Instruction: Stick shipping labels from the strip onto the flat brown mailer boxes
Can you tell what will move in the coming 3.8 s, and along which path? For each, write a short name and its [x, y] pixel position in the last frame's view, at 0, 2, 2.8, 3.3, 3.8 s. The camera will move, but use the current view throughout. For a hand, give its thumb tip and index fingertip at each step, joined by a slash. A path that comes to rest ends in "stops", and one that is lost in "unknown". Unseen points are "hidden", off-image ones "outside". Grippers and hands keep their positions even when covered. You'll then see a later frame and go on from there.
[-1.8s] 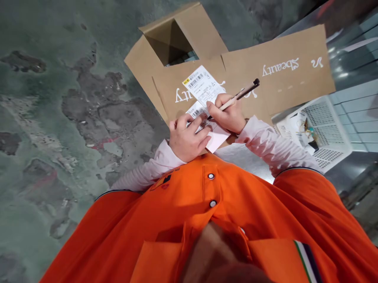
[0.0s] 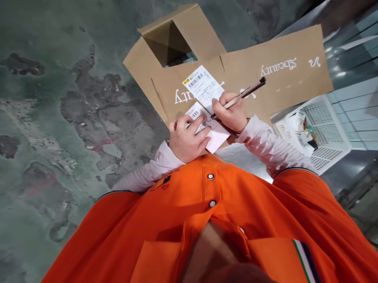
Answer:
white pen with black cap: [239, 97] [283, 103] [291, 171] [282, 176] [282, 172]
shipping label with handwriting: [203, 86] [304, 68] [297, 152] [284, 161] [301, 139]
strip of shipping labels: [209, 129] [203, 126] [287, 162] [271, 177] [272, 171]
left hand: [208, 138]/[209, 129] [211, 131]/[195, 113] [295, 153]/[295, 144] [289, 156]/[287, 155] [308, 131]/[302, 126]
right hand: [209, 97]/[225, 110] [287, 98]/[296, 91] [290, 167]/[290, 160] [282, 171]/[277, 169] [287, 165]/[281, 164]

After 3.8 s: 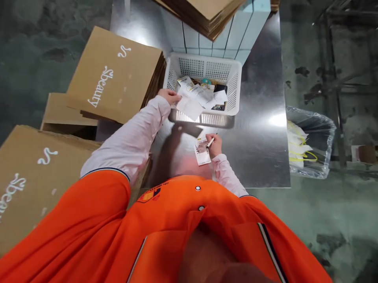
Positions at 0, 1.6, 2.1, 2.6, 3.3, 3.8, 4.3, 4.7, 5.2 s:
strip of shipping labels: [203, 151] [178, 196] [153, 239] [155, 251] [114, 260] [95, 270] [102, 251] [80, 279] outside
right hand: [205, 135]/[205, 137] [175, 196]/[177, 189] [151, 241]/[151, 235] [153, 241]/[145, 246] [114, 245]/[105, 252] [95, 260]/[102, 252] unknown

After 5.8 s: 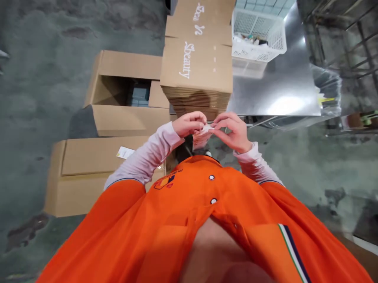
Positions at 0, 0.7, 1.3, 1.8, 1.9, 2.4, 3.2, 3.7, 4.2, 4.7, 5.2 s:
strip of shipping labels: [203, 135] [199, 108] [186, 103] [210, 79] [215, 80] [220, 99] [201, 107] [182, 99] [173, 55] [219, 77] [213, 104]
flat brown mailer box: [198, 59] [198, 59] [198, 59] [276, 34] [272, 63] [257, 85] [257, 85] [257, 85] [257, 85] hidden hidden
flat brown mailer box: hidden hidden hidden [193, 58] [193, 58] [193, 58] [193, 58] [193, 58] [222, 70] [258, 85] [258, 85]
white shipping label: hidden [200, 67] [203, 59] [273, 58] [273, 74] [255, 94] [255, 94] [255, 94] [255, 94] hidden hidden
white shipping label: hidden hidden hidden hidden hidden hidden [202, 83] [201, 58] [220, 71] [237, 83] [253, 93]
left hand: [208, 123]/[208, 125] [189, 103]/[185, 107] [169, 68]/[169, 66] [213, 52]/[197, 48] [224, 55]/[205, 51] [214, 83]/[199, 56] [211, 101]/[206, 99] [186, 98]/[186, 101] [175, 42]/[175, 51] [223, 84]/[216, 84] [212, 88]/[204, 101]
right hand: [212, 131]/[213, 131] [206, 47]/[211, 43] [208, 79]/[204, 72] [285, 69]/[291, 62] [285, 73]/[290, 69] [228, 97]/[225, 98] [198, 62]/[202, 62] [189, 84]/[185, 67] unknown

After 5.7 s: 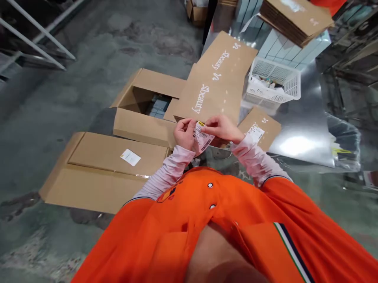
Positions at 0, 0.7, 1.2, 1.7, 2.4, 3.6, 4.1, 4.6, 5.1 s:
strip of shipping labels: [202, 138] [197, 148] [187, 111] [217, 112] [211, 139] [187, 114] [210, 112] [213, 146] [205, 138]
flat brown mailer box: [208, 96] [208, 96] [213, 99] [233, 111] [267, 130] [267, 130] hidden hidden hidden
flat brown mailer box: hidden hidden hidden [209, 99] [209, 99] hidden [271, 130] [266, 129] [266, 129]
white shipping label: hidden [209, 110] [208, 106] [228, 117] [261, 135] [261, 135] hidden hidden hidden
left hand: [197, 119]/[193, 121] [197, 152]/[197, 151] [190, 93]/[186, 97] [220, 119]/[212, 110] [214, 127]/[209, 131] [189, 91]/[187, 97] [213, 123]/[208, 116] [213, 130]/[208, 129] [213, 136]/[211, 132]
right hand: [199, 130]/[205, 133] [201, 106]/[203, 92] [226, 113]/[232, 109] unknown

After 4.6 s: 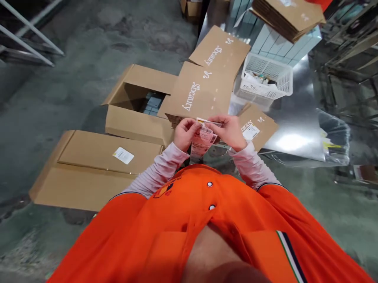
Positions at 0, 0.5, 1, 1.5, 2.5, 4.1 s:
strip of shipping labels: [203, 140] [196, 133] [180, 125] [187, 129] [202, 136] [208, 106]
flat brown mailer box: [199, 93] [199, 93] [199, 93] [214, 84] [257, 125] hidden
white shipping label: hidden [197, 112] [202, 94] [211, 94] [253, 128] hidden
left hand: [202, 123]/[198, 123] [203, 130]/[202, 126] [180, 130]/[182, 136] unknown
right hand: [205, 123]/[207, 122] [200, 99]/[201, 100] [189, 114]/[189, 100] [230, 110]/[236, 105] [204, 117]/[205, 119] unknown

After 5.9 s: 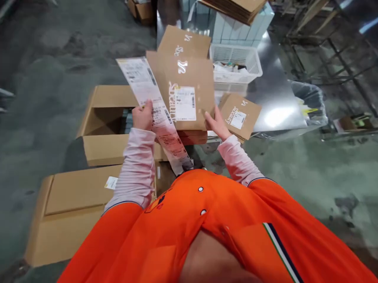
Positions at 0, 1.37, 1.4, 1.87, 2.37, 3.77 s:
strip of shipping labels: [155, 112] [179, 143] [178, 143] [180, 141] [181, 142] [157, 85]
flat brown mailer box: [183, 90] [223, 115] [223, 115] [223, 115] [223, 115] hidden
flat brown mailer box: hidden [166, 102] [166, 102] [166, 102] [166, 102] [216, 82]
white shipping label: [185, 104] [219, 121] [219, 121] [219, 121] hidden hidden
white shipping label: hidden hidden hidden [176, 112] [179, 114] [223, 100]
left hand: [152, 96]/[155, 102] [171, 130]/[173, 136] [171, 130]/[173, 136] [186, 143]/[185, 138] [185, 148]/[186, 143] [158, 92]/[158, 96]
right hand: [204, 110]/[207, 101] [173, 135]/[179, 136] [172, 135]/[179, 136] [172, 103]/[177, 102] [174, 104]/[179, 100] [241, 108]/[248, 100]

